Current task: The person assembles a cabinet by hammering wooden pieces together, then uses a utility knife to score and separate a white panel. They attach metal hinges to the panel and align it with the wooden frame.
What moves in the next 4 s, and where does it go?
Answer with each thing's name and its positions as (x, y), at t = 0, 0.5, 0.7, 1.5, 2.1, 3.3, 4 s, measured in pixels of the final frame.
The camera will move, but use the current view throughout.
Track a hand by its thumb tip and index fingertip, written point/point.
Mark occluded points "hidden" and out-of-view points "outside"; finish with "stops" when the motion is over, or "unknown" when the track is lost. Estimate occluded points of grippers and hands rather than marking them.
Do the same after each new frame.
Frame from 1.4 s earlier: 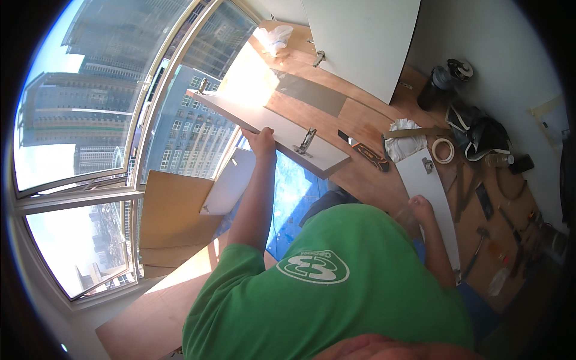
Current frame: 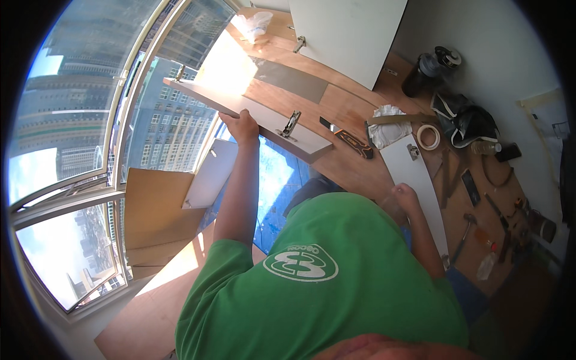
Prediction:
white cabinet door with two hinges and brown edging: (254, 117) (254, 108) (252, 107) (256, 106) (260, 113) (249, 105) (249, 105)
orange and black utility knife: (349, 139) (349, 139) (349, 139) (349, 139) (345, 140) (290, 117) (291, 117)
left hand: (244, 111)/(221, 109) (250, 101)/(223, 98) (253, 98)/(224, 97) (259, 89)/(254, 88) (225, 100)/(234, 85) stops
right hand: (392, 190)/(394, 191) (391, 188)/(394, 189) (390, 188)/(392, 188) (369, 178)/(373, 176) (356, 155)/(358, 138) (290, 116)/(296, 124) (288, 116)/(295, 123)

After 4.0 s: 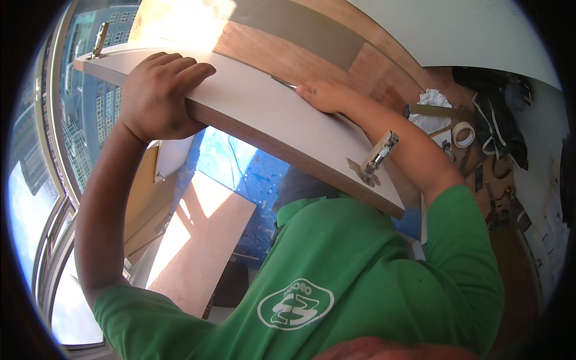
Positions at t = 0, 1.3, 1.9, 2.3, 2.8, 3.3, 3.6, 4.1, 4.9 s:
white cabinet door with two hinges and brown edging: (252, 110) (271, 119) (264, 114) (250, 105) (245, 104) (251, 110) (261, 114) (274, 117) (271, 117)
orange and black utility knife: (300, 89) (377, 142) (376, 130) (274, 76) (257, 72) (311, 97) (348, 121) (379, 145) (378, 135)
left hand: (198, 106)/(208, 71) (198, 107)/(203, 75) (199, 107)/(205, 76) (196, 109)/(205, 77) (196, 109)/(206, 77) (197, 108)/(206, 75) (196, 109)/(203, 75) (203, 109)/(207, 87) (206, 109)/(207, 86)
right hand: (297, 88)/(302, 93) (377, 144)/(381, 148) (374, 132)/(375, 136) (274, 75)/(279, 81) (259, 70)/(267, 79) (311, 97)/(324, 107) (350, 121)/(359, 129) (380, 148)/(386, 154) (378, 136)/(383, 143)

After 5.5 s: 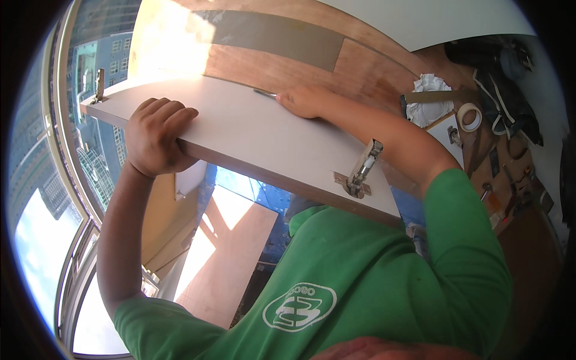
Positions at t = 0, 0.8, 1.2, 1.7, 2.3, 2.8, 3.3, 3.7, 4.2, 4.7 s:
white cabinet door with two hinges and brown edging: (250, 134) (258, 133) (258, 134) (260, 137) (219, 124) (158, 113) (171, 116) (169, 115) (164, 108) (156, 107)
orange and black utility knife: (277, 97) (358, 131) (380, 143) (409, 150) (446, 136) (302, 38) (248, 71) (208, 75) (192, 74) (190, 74)
left hand: (188, 136)/(190, 117) (194, 136)/(188, 118) (195, 136)/(186, 119) (196, 137)/(189, 119) (194, 131)/(187, 109) (144, 119)/(127, 104) (152, 131)/(144, 116) (160, 129)/(146, 115) (159, 125)/(149, 115) (150, 122)/(144, 114)
right hand: (279, 97)/(286, 103) (359, 131)/(371, 139) (381, 144)/(389, 149) (408, 149)/(410, 157) (445, 118)/(439, 134) (289, 38)/(317, 55) (235, 74)/(252, 77) (200, 74)/(216, 80) (188, 72)/(201, 75) (187, 73)/(202, 75)

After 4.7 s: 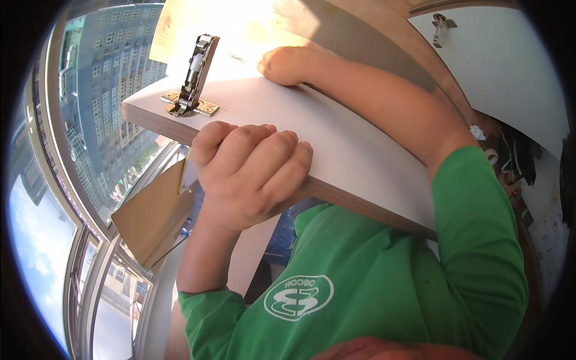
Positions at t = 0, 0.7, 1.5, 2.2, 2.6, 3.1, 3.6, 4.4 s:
white cabinet door with two hinges and brown edging: (324, 144) (326, 147) (327, 148) (325, 150) (327, 147) (324, 149) (390, 179) (423, 202)
orange and black utility knife: (261, 66) (361, 117) (410, 152) (414, 148) (297, 74) (321, 61) (519, 173) (458, 227)
left hand: (299, 160)/(298, 149) (295, 161)/(297, 148) (299, 161)/(297, 150) (300, 159)/(299, 152) (299, 165)/(298, 156) (301, 165)/(300, 155) (316, 192)/(292, 142) (449, 232)/(455, 179)
right hand: (261, 64)/(273, 70) (362, 118)/(370, 125) (410, 152)/(416, 158) (415, 148)/(418, 157) (297, 75)/(305, 80) (300, 64)/(316, 70) (507, 162)/(506, 163) (441, 238)/(451, 220)

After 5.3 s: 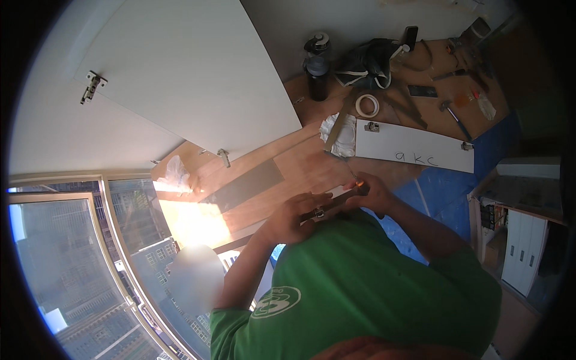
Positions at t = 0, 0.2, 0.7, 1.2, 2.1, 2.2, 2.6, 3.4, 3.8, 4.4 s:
white cabinet door with two hinges and brown edging: (301, 216) (254, 237) (248, 245) (248, 243) (253, 244) (253, 245) (226, 251) (205, 254) (208, 254) (210, 253)
orange and black utility knife: (361, 185) (362, 185) (369, 173) (370, 178) (312, 167) (305, 172) (246, 225) (228, 235) stops
left hand: (312, 226)/(326, 198) (289, 223)/(292, 190) (183, 236)/(172, 239) (178, 235)/(171, 239) (179, 259)/(168, 266) stops
right hand: (347, 204)/(350, 190) (351, 205)/(353, 191) (362, 196)/(362, 178) (362, 198)/(361, 183) (305, 165)/(314, 169) (297, 172)/(308, 174) (240, 228)/(252, 226) (219, 238)/(228, 236) (217, 239)/(228, 238) (221, 238)/(233, 237)

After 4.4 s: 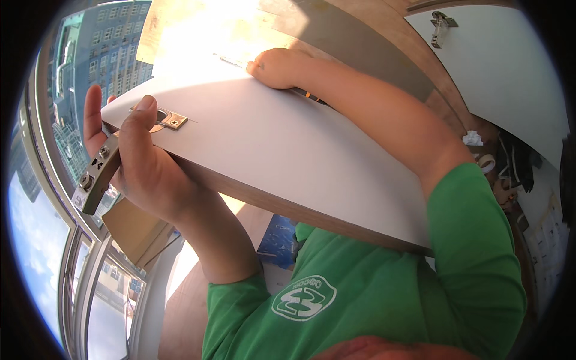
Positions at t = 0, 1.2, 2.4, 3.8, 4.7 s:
white cabinet door with two hinges and brown edging: (279, 148) (305, 164) (312, 167) (348, 163) (362, 182)
orange and black utility knife: (256, 69) (373, 134) (430, 172) (465, 242) (406, 227)
left hand: (141, 97)/(100, 89) (131, 103)/(99, 96) (139, 110)/(100, 95) (158, 102)/(102, 96) (337, 192)/(331, 172)
right hand: (249, 65)/(263, 77) (373, 133)/(378, 146) (432, 173)/(433, 180) (479, 235)/(470, 229) (412, 223)/(402, 223)

